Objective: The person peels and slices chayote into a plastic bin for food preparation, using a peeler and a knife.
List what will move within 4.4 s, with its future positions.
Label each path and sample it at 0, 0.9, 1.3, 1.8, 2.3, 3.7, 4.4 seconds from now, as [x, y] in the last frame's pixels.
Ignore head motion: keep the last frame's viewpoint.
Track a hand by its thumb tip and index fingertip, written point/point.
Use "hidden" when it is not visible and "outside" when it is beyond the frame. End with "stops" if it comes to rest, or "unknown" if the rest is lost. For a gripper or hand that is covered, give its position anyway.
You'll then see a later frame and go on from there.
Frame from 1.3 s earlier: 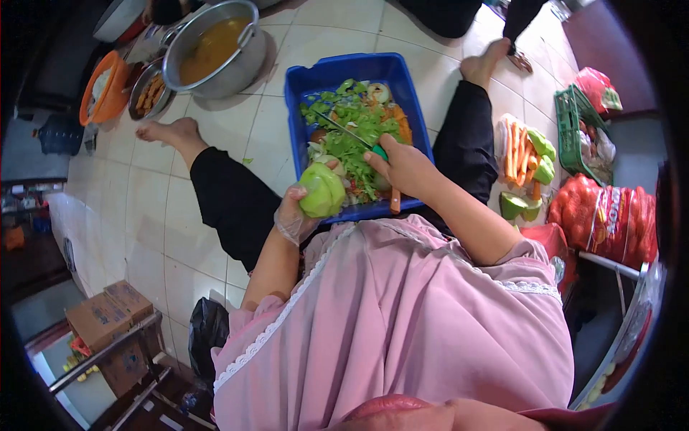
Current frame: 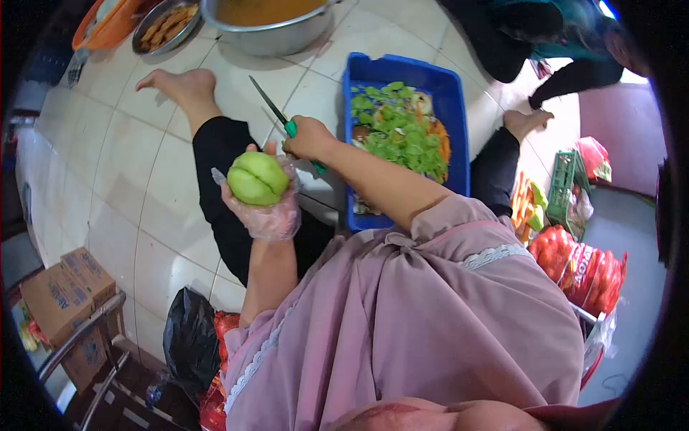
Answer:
peeled green chayote: [257, 179] [418, 200] [433, 214] [427, 196] [428, 180] [426, 168] [434, 172]
green-handled knife: [283, 120] [455, 221] [458, 225] [447, 209] [463, 204] [451, 192] [467, 191]
left hand: [221, 183]/[254, 148] [387, 181]/[432, 166] [408, 197]/[449, 182] [402, 178]/[439, 169] [402, 159]/[438, 149] [411, 152]/[425, 145] [419, 155]/[445, 150]
right hand: [287, 143]/[294, 136] [459, 251]/[461, 241] [459, 256]/[461, 247] [448, 240]/[454, 228] [471, 234]/[464, 232] [454, 207]/[455, 206] [474, 207]/[460, 224]

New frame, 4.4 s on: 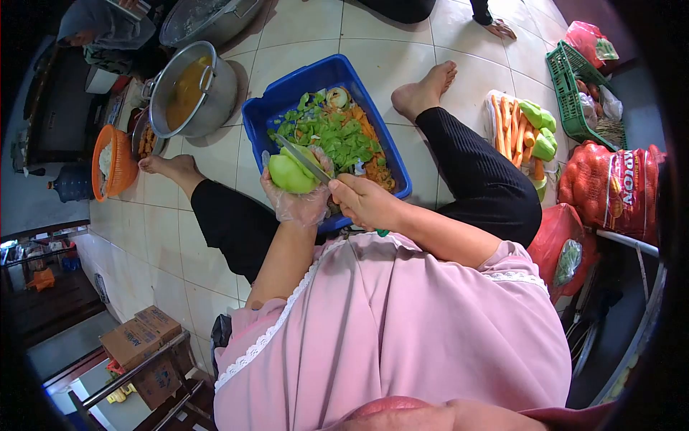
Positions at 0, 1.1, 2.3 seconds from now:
right hand: [331, 184]/[336, 205] [327, 193]/[344, 187] [329, 185]/[331, 203]

